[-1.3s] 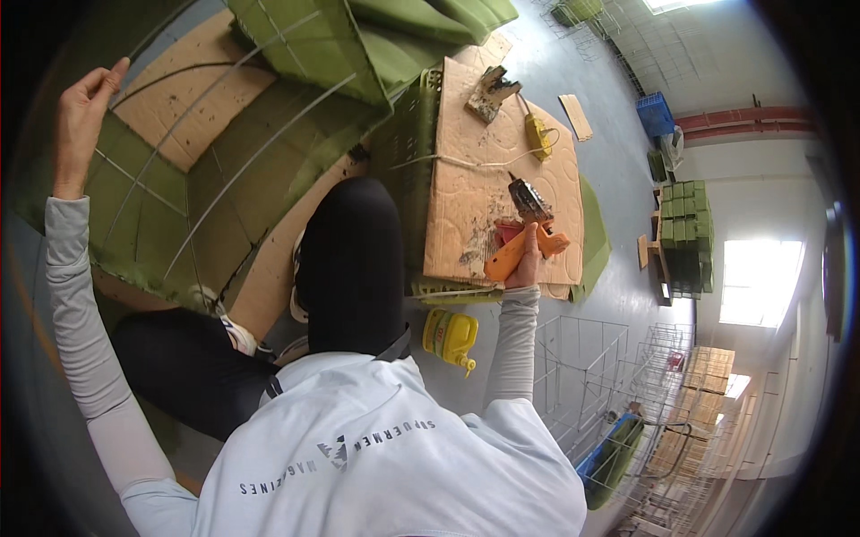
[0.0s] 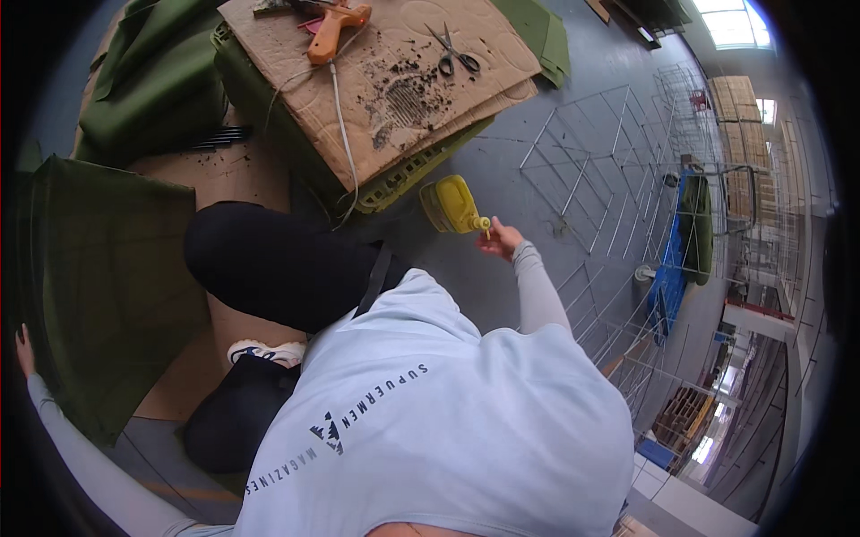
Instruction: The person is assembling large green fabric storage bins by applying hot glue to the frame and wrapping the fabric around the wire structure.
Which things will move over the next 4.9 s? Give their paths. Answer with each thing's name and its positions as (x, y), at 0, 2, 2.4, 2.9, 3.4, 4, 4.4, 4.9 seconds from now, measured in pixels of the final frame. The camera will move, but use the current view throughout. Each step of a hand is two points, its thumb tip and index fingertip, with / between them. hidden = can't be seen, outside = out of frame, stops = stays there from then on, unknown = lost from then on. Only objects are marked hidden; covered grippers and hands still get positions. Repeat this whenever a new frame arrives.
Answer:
right hand: (493, 216)/(482, 231) (76, 290)/(52, 298) (66, 299)/(78, 270) (89, 326)/(67, 321) (72, 348)/(65, 333) (79, 340)/(75, 335) stops

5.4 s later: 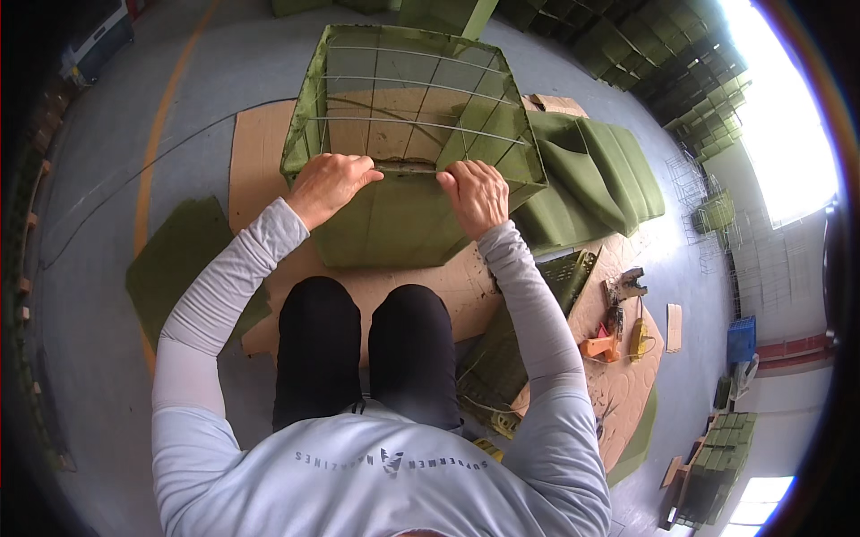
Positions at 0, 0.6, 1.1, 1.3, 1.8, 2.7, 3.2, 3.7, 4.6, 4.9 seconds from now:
green fabric-covered wire bin: (410, 145) (424, 153) (424, 163) (423, 160) (421, 165) (418, 158) (431, 164) (443, 161) (444, 168) (442, 171)
left hand: (380, 179)/(358, 173) (445, 183)/(422, 186) (404, 226)/(387, 186) (422, 198)/(367, 221) (372, 204)/(362, 197) (335, 221)/(334, 204) (394, 222)/(382, 220) (392, 221)/(400, 199) (425, 240)/(432, 204) (455, 235)/(439, 223)
right hand: (438, 175)/(453, 175) (447, 170)/(462, 182) (398, 201)/(401, 186) (391, 193)/(413, 198) (397, 202)/(395, 187) (400, 194)/(401, 187) (439, 177)/(445, 178) (400, 232)/(409, 218) (429, 243)/(450, 233) (431, 232)/(448, 243)

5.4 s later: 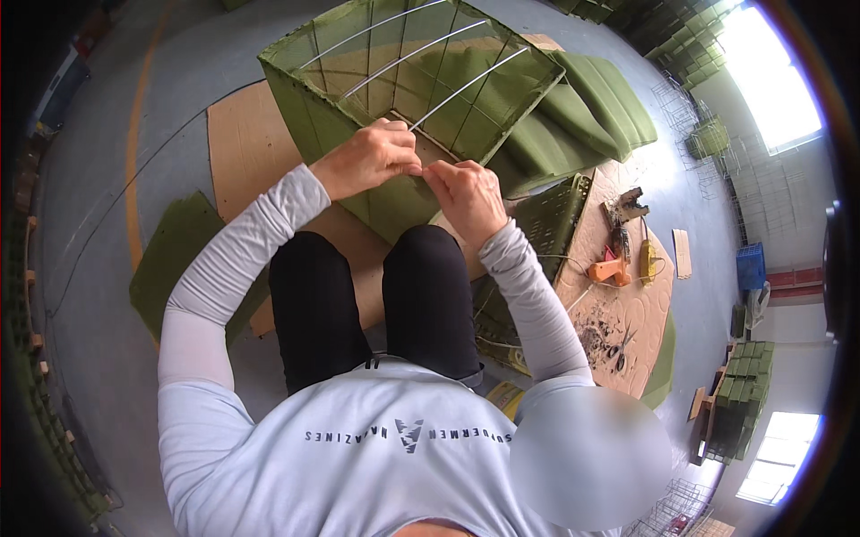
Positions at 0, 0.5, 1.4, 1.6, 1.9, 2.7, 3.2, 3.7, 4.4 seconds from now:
green fabric-covered wire bin: (407, 107) (406, 105) (433, 108) (422, 105) (430, 108) (432, 107) (420, 100) (431, 104) (408, 115)
left hand: (416, 171)/(415, 160) (426, 169)/(418, 158) (499, 153)/(468, 113) (494, 121)/(456, 106) (482, 153)/(476, 111) (420, 72)/(420, 60) (452, 114)/(419, 111) (490, 186)/(476, 125) (437, 31)/(423, 33)
right hand: (427, 174)/(440, 178) (426, 180)/(440, 179) (440, 185)/(464, 140) (438, 161)/(445, 155) (470, 160)/(492, 135) (445, 147)/(492, 110) (403, 160)/(428, 115) (465, 202)/(494, 145) (373, 86)/(385, 81)

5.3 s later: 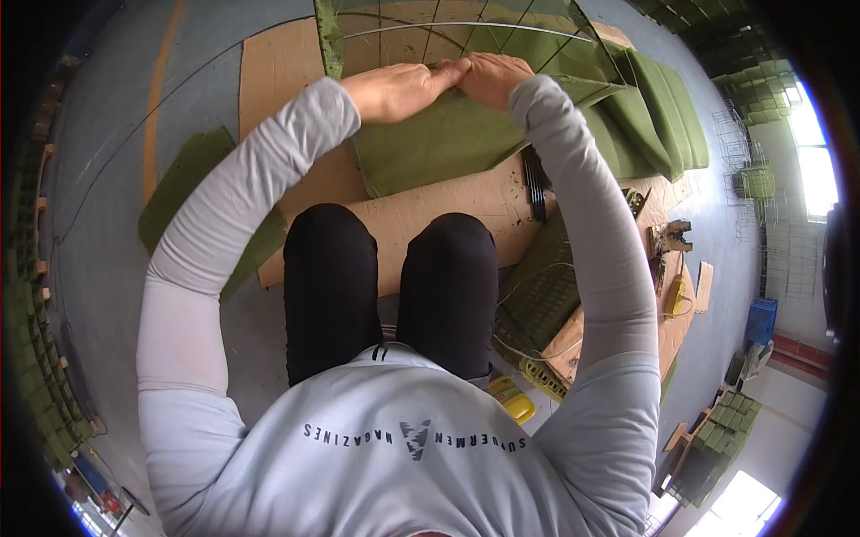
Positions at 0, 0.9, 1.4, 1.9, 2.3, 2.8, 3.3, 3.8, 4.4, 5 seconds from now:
green fabric-covered wire bin: (457, 74) (464, 51) (439, 64) (415, 101) (433, 101) (428, 76) (438, 70) (437, 83) (427, 73) (428, 60)
left hand: (464, 73)/(433, 82) (495, 90)/(434, 101) (463, 108)/(434, 73) (490, 85)/(456, 54) (526, 77)/(460, 104) (513, 91)/(494, 43) (539, 81)/(505, 69) (522, 105)/(457, 98) (484, 112)/(452, 90) (393, 68)/(372, 52)
right hand: (449, 73)/(459, 80) (453, 54)/(479, 80) (456, 82)/(475, 97) (498, 54)/(498, 43) (496, 84)/(500, 95) (539, 54)/(532, 51) (500, 72)/(502, 77) (533, 92)/(551, 117) (482, 98)/(493, 84) (413, 88)/(434, 63)

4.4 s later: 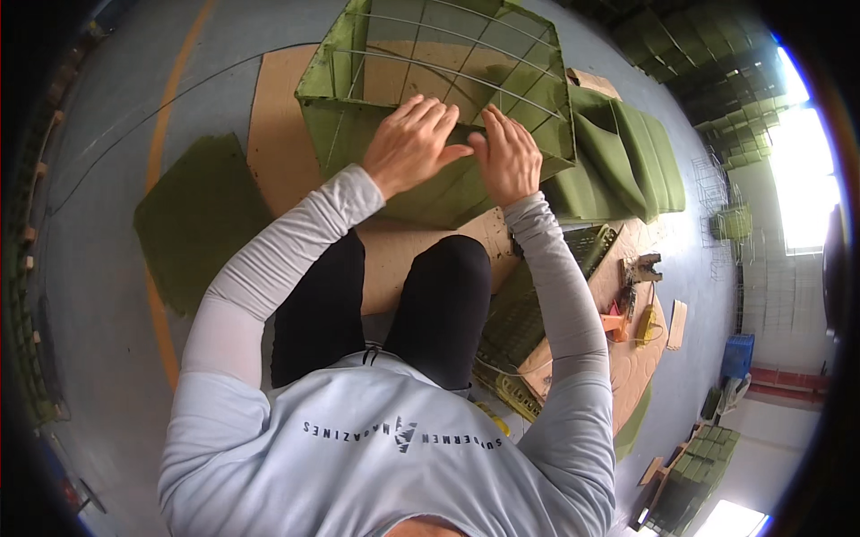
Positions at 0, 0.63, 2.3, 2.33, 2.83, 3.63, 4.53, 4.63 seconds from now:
green fabric-covered wire bin: (433, 107) (437, 98) (382, 86) (384, 90) (366, 108) (384, 115) (404, 102) (400, 100)
left hand: (476, 142)/(452, 123) (409, 98)/(393, 83) (430, 114)/(410, 94) (441, 123)/(422, 93) (399, 92)/(401, 75) (380, 80)/(341, 64) (382, 126)/(357, 133) (383, 104)/(370, 106)
right hand: (475, 132)/(484, 122) (422, 118)/(441, 99) (431, 88)/(450, 87) (434, 88)/(452, 86) (376, 71)/(386, 53) (373, 75)/(387, 42) (400, 95)/(429, 127) (400, 86)/(426, 109)

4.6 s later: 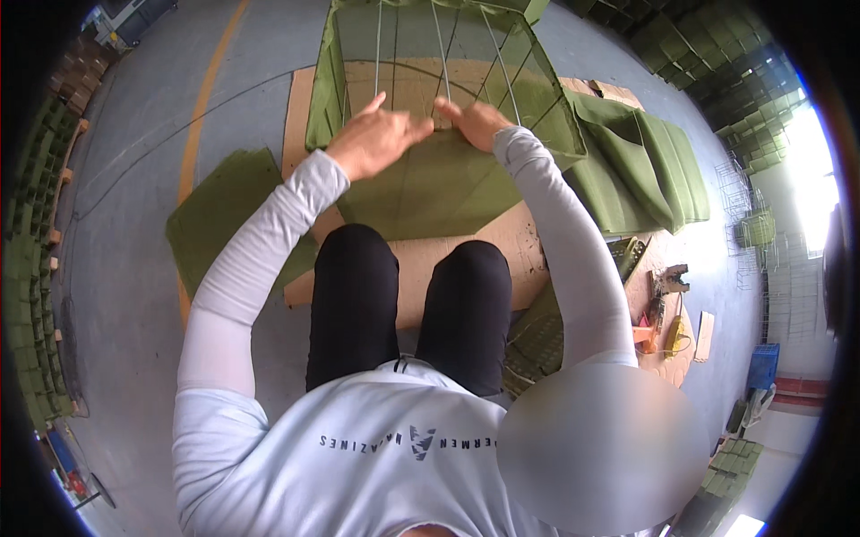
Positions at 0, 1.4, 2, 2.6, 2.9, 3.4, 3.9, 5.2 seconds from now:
orange hot glue gun: (646, 336) (646, 336) (646, 336) (646, 336) (646, 336) (646, 336) (646, 336) (674, 293)
left hand: (428, 120)/(413, 121) (466, 124)/(432, 133) (456, 126)/(437, 134) (466, 245)/(455, 242) (464, 235)/(460, 232) (526, 293)/(526, 284) (520, 309)/(522, 304) (319, 64)/(320, 66)
right hand: (441, 102)/(465, 124) (439, 125)/(450, 130) (492, 142)/(509, 113) (505, 315)/(505, 313) (503, 298)/(506, 292) (529, 294)/(513, 292) (534, 316)/(530, 319) (689, 287)/(682, 269)

